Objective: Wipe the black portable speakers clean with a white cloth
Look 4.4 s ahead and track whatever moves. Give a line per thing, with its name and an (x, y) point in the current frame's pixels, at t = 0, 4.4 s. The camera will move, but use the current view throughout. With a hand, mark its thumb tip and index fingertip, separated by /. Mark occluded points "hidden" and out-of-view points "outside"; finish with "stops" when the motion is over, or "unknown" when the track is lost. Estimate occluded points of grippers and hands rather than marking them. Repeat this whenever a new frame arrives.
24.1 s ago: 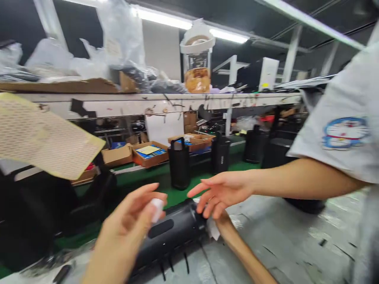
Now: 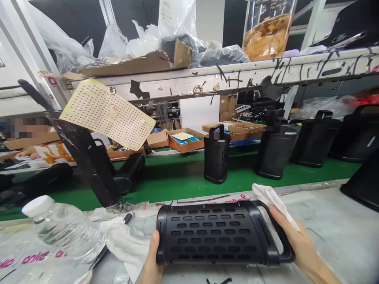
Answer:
black portable speaker: (219, 233) (187, 223)
white wiping cloth: (274, 204) (248, 217)
left hand: (157, 228)/(170, 219) (169, 253)/(169, 222)
right hand: (267, 203)/(256, 193) (237, 197)/(254, 222)

